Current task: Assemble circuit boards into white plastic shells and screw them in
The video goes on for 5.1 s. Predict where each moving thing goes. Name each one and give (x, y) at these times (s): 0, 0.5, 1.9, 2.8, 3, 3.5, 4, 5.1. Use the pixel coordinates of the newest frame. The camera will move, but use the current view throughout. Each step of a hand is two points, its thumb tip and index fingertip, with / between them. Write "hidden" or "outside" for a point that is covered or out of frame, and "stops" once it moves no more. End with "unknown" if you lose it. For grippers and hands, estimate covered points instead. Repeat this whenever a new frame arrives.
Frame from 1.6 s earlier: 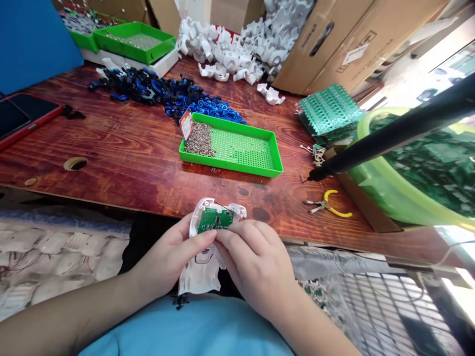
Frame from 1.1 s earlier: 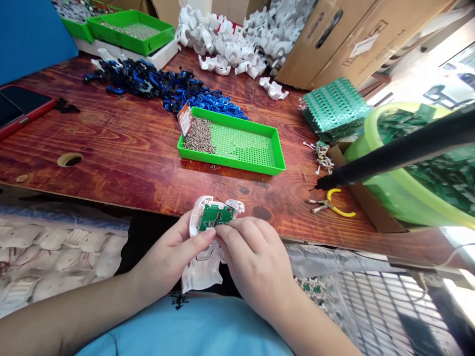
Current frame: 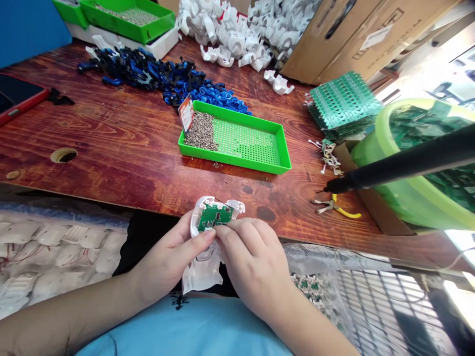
white plastic shell with green circuit board: (206, 242) (203, 247) (208, 244) (207, 186) (208, 189) (209, 188) (207, 187) hidden
small blue plastic insert: hidden hidden hidden hidden hidden (238, 85) (213, 201) hidden
left hand: (211, 228)/(219, 207) (211, 231)/(217, 212) (220, 224)/(224, 212) (206, 178)/(220, 166) (208, 178)/(220, 166) (204, 173)/(214, 163) (202, 172)/(210, 165) unknown
right hand: (219, 240)/(215, 228) (219, 243)/(219, 233) (252, 226)/(251, 204) (248, 114)/(253, 115) (247, 115)/(252, 115) (245, 93)/(246, 98) (217, 201)/(213, 199) (331, 163)/(337, 162)

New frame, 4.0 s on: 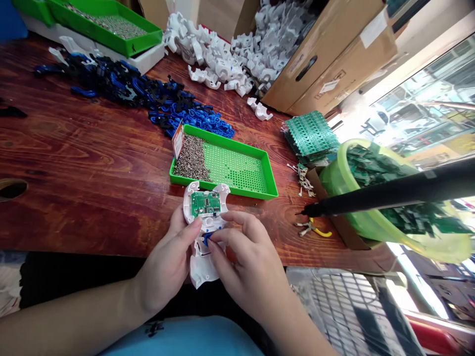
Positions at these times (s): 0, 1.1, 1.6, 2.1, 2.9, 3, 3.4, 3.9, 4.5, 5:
white plastic shell with green circuit board: (206, 228) hidden (234, 229) stops
small blue plastic insert: (208, 237) hidden (231, 236) stops
small green circuit board with wire connector: hidden hidden hidden (314, 277) (232, 303) (232, 306) (239, 333) (235, 353) outside (261, 272)
right hand: (216, 242)/(211, 239) (307, 187)/(310, 185) unknown

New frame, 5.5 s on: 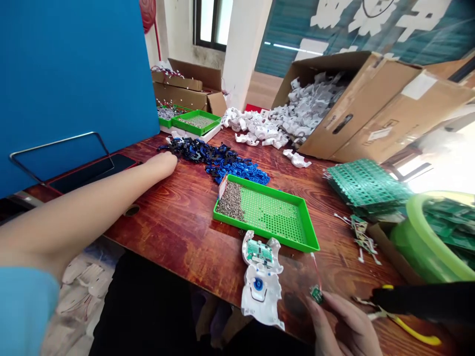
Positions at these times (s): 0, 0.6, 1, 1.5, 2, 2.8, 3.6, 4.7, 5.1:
small green circuit board with wire connector: (317, 295) (278, 301) (264, 315) (266, 313) (264, 322) (249, 315) (249, 304) (262, 286) (262, 292)
black plastic bracket: hidden (248, 285) (249, 313) (249, 313) (246, 321) (240, 312) (245, 308) (260, 297) (260, 304)
left hand: (186, 163)/(182, 166) (243, 293)/(245, 285) (252, 325)/(250, 273) (253, 328)/(265, 305) (248, 333)/(264, 313) (252, 323)/(265, 298) (250, 306)/(256, 297) (251, 293)/(250, 284) (252, 295)/(251, 288)
right hand: (309, 304)/(323, 295) (281, 315)/(288, 300) (268, 334)/(277, 320) (267, 332)/(276, 319) (266, 337)/(274, 324) (260, 333)/(263, 330) (250, 343)/(263, 311) (268, 313)/(267, 281) (268, 319)/(262, 290)

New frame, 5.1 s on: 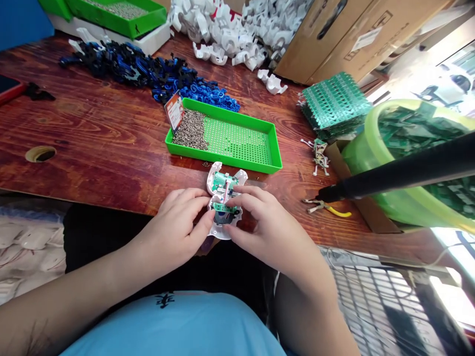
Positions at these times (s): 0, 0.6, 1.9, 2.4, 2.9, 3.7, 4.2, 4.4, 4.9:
white plastic shell with green circuit board: (225, 200) (224, 206) (217, 229) (215, 233) (212, 229) (214, 219) (220, 211) (230, 208) (222, 200)
small green circuit board with wire connector: (225, 209) (221, 214) (210, 244) (208, 250) (206, 244) (208, 235) (216, 220) (228, 216) (221, 208)
black plastic bracket: (223, 218) (218, 225) (208, 250) (205, 254) (203, 251) (209, 242) (217, 233) (230, 228) (226, 217)
black electric screwdriver: (405, 172) (405, 172) (405, 172) (405, 172) (405, 172) (405, 172) (405, 172) (464, 147) (370, 5)
left hand: (214, 212)/(217, 208) (207, 210)/(213, 200) (217, 248)/(227, 217) (209, 256)/(225, 225) (209, 254)/(222, 219) (211, 236)/(222, 209) (225, 221)/(232, 201) (238, 219)/(240, 199) (233, 207)/(235, 196)
right hand: (230, 226)/(225, 207) (238, 229)/(236, 206) (225, 245)/(228, 241) (210, 253)/(222, 236) (208, 247)/(221, 238) (219, 236)/(223, 242) (333, 163)/(330, 160) (375, 154)/(387, 145) (312, 47)/(317, 53)

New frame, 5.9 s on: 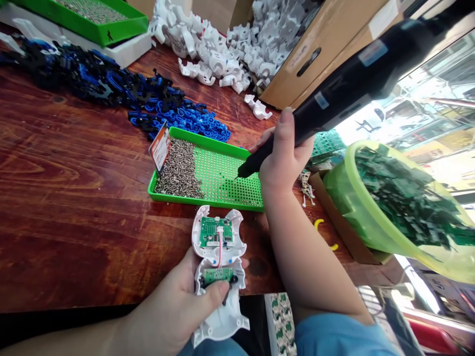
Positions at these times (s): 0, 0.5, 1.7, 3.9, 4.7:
white plastic shell with green circuit board: (219, 267) (216, 266) (216, 267) (210, 263) (209, 262)
small green circuit board with wire connector: (218, 275) (215, 275) (214, 275) (210, 273) (208, 272)
black electric screwdriver: (334, 101) hidden (350, 202) hidden (354, 191)
left hand: (232, 272)/(232, 251) (232, 273)/(233, 261) (231, 275)/(233, 263) (229, 271)/(223, 238) (228, 269)/(225, 248)

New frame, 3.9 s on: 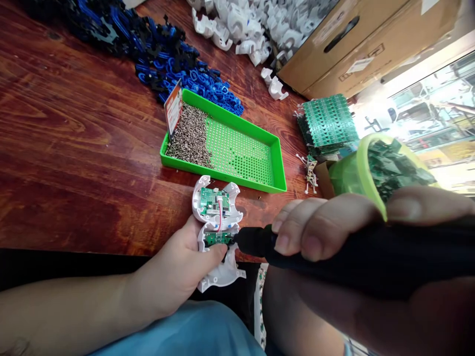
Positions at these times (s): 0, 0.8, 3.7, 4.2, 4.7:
black electric screwdriver: hidden (399, 155) hidden (397, 159) (371, 76)

